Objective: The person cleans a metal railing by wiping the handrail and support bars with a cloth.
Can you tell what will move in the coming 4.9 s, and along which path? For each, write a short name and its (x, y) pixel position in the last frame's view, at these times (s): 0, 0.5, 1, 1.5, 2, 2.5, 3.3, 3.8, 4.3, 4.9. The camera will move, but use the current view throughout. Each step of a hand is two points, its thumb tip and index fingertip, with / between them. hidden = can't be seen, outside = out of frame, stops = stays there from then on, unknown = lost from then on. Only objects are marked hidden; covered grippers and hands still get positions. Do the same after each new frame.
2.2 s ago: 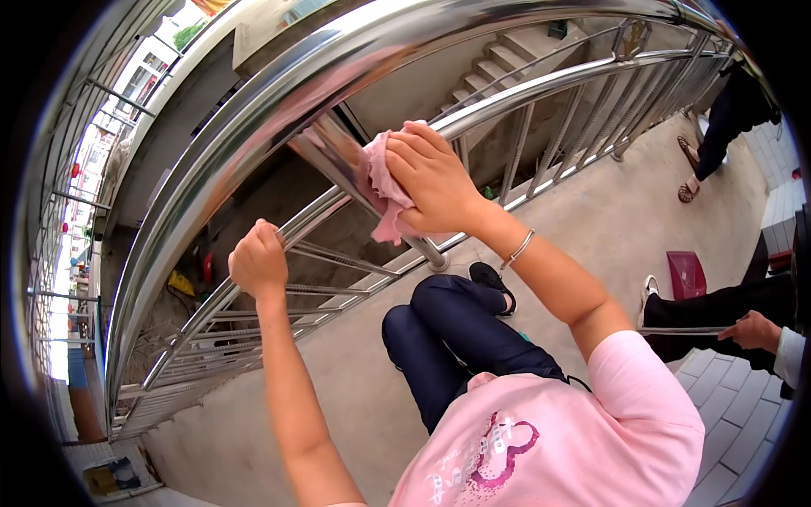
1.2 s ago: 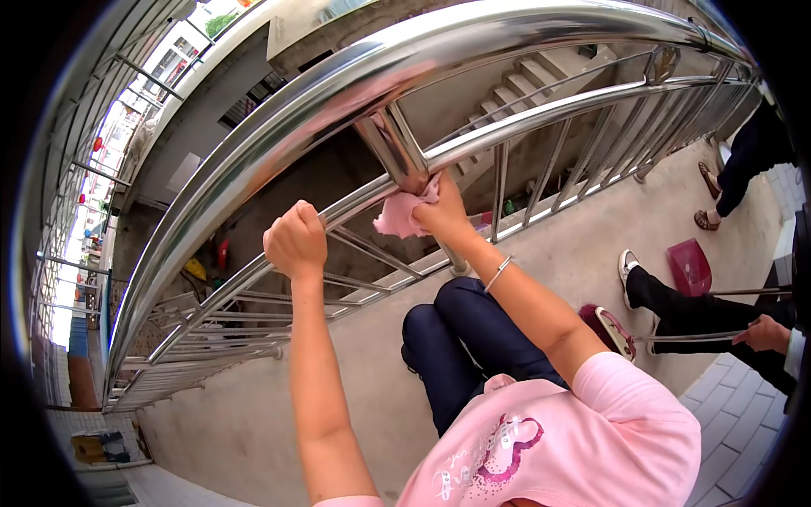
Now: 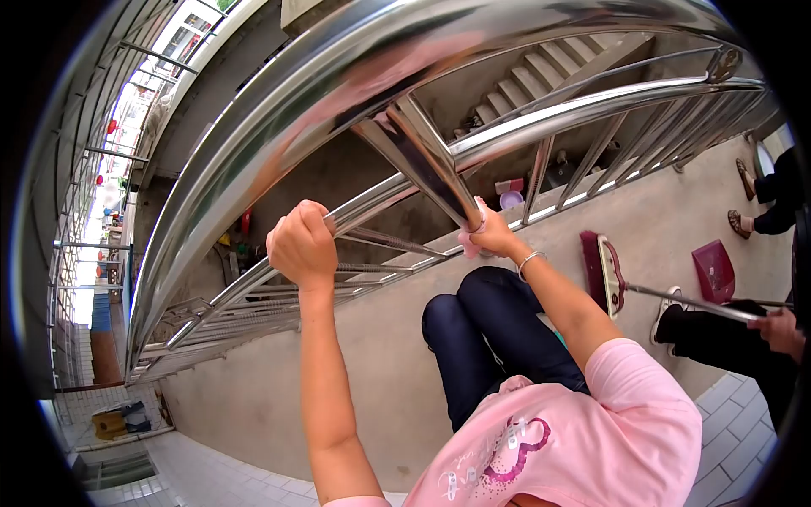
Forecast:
pink cloth: (471, 236) (485, 235) (483, 223) (461, 183) (396, 181) (427, 161) (236, 156) (393, 69) (718, 43) (654, 84)
left hand: (307, 203)/(321, 217) (305, 200)/(323, 216) (302, 201)/(314, 215) (300, 200)/(314, 218) (300, 202)/(312, 216) (301, 202)/(313, 217) (317, 199)/(300, 196) (306, 203)/(313, 219) stops
right hand: (466, 235)/(468, 205) (477, 241)/(478, 223) (487, 214)/(474, 192) (462, 161)/(458, 105) (384, 133)/(372, 96) (410, 122)/(398, 109) (177, 248)/(165, 209) (261, 137)/(252, 87) unknown

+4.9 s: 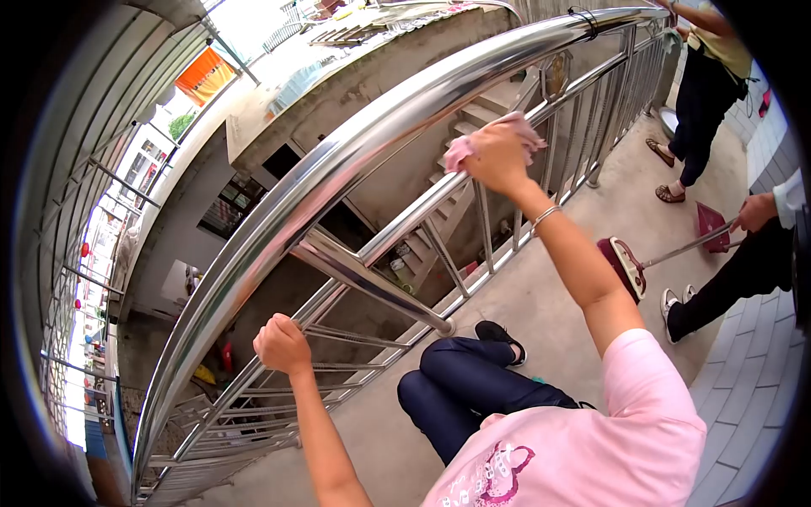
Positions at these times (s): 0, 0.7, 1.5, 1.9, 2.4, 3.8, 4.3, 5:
pink cloth: (492, 139) (418, 218) (506, 146) (393, 328) (369, 412) (285, 344) (347, 288) (343, 295)
left hand: (277, 311)/(286, 324) (277, 312)/(285, 324) (277, 312)/(285, 323) (336, 346)/(330, 335) (321, 416)/(334, 385) (256, 334)/(261, 342) (331, 283)/(318, 271) (330, 291)/(309, 281)
right hand: (460, 150)/(470, 147) (404, 239)/(393, 216) (478, 162)/(479, 139) (402, 305)/(379, 292) (381, 373)/(364, 354) (238, 173)/(262, 166) (254, 161)/(272, 154) (257, 157)/(278, 160)

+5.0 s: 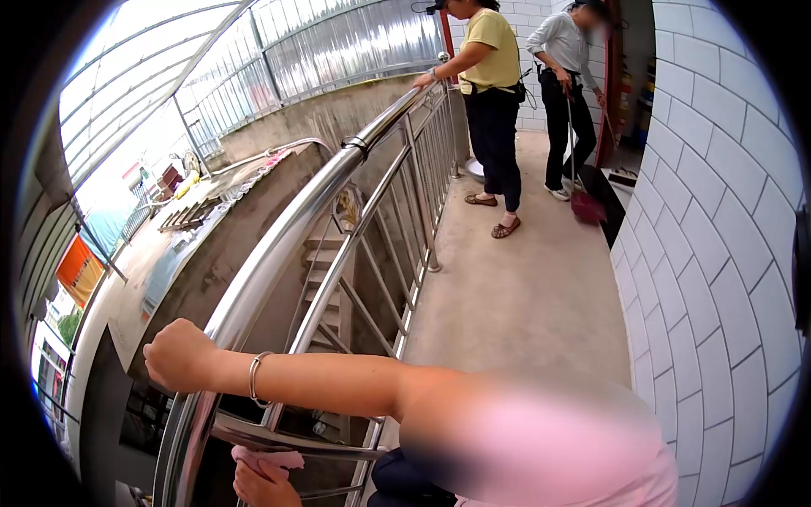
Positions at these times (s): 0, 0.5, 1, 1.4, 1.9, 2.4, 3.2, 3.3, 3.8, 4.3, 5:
pink cloth: (269, 459) (268, 462) (254, 477) outside (186, 455) outside outside outside (187, 424) (191, 426) (199, 428)
left hand: (257, 459)/(237, 457) (255, 465)/(236, 464) (258, 482)/(243, 471) outside (210, 449)/(186, 438) outside outside (147, 505)/(140, 502) (209, 406)/(169, 401) (204, 430)/(160, 400) (202, 426)/(163, 383)
right hand: (159, 364)/(174, 365) (159, 367)/(174, 365) (157, 365)/(170, 361) (148, 387)/(159, 385) (152, 360)/(166, 355) (157, 362)/(168, 357) (155, 361)/(175, 362) (157, 360)/(176, 362) (154, 359)/(172, 359) (166, 373)/(173, 371) (163, 365)/(174, 365)

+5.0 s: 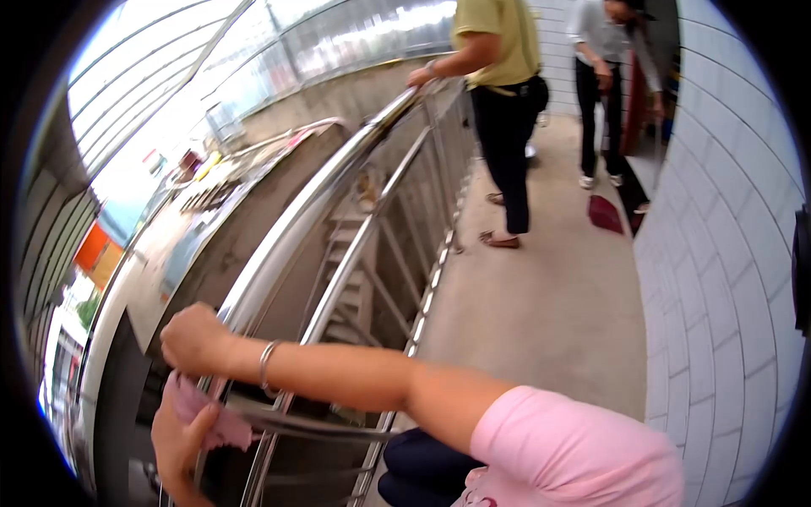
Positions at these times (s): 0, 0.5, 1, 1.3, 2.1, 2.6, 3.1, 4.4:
pink cloth: (210, 411) (201, 412) (181, 479) outside outside outside outside (326, 466)
left hand: (213, 409)/(176, 366) (216, 422)/(175, 392) (199, 488)/(163, 481) outside outside outside outside (342, 478)/(325, 465)
right hand: (177, 349)/(188, 348) (169, 342)/(186, 341) (165, 345)/(182, 339) (167, 344)/(186, 338) (167, 340)/(188, 334) (168, 336)/(189, 328) (169, 335)/(189, 328) (163, 341)/(179, 336)

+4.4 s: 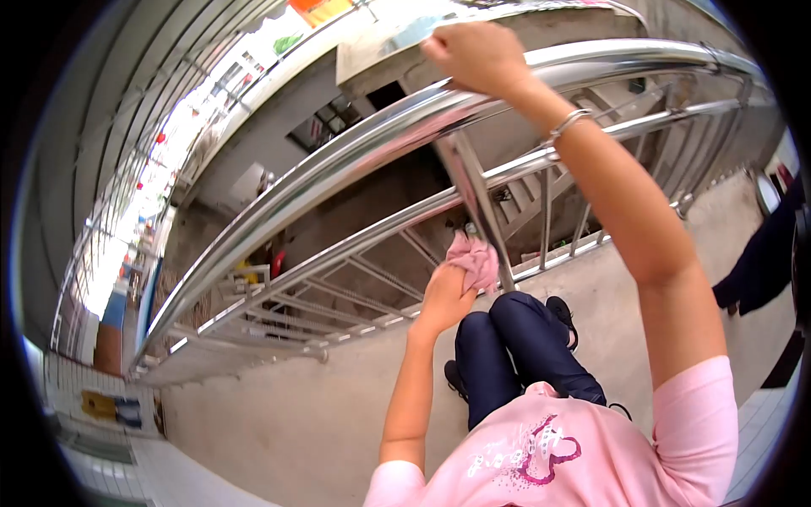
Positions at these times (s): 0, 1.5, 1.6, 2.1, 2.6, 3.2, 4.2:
pink cloth: (473, 262) (638, 292) (630, 295) (638, 308) (620, 310) (616, 312) (605, 316)
left hand: (474, 285)/(472, 261) (396, 188)/(396, 217) (395, 189)/(396, 218) (393, 195)/(394, 214) stops
right hand: (429, 38)/(446, 48) (655, 271)/(648, 267) (649, 272)/(645, 270) (645, 279)/(649, 268) (632, 293)/(637, 293) (621, 295)/(627, 293) (612, 299)/(618, 297)

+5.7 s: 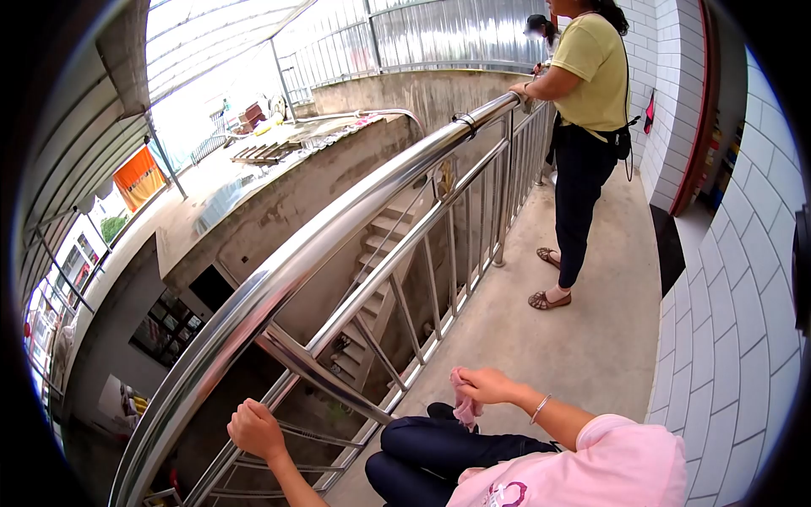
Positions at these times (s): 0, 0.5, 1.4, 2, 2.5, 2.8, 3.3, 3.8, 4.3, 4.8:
pink cloth: (464, 399) (467, 402) (463, 403) (462, 402) (461, 404) (454, 402) (355, 243) (352, 254) (351, 247) (350, 247)
right hand: (458, 385)/(462, 379) (458, 386)/(462, 382) (456, 388)/(459, 383) (455, 387)/(459, 383) (454, 388)/(458, 386) (446, 386)/(449, 383) (355, 198)/(347, 197) (308, 207)/(313, 206) stops

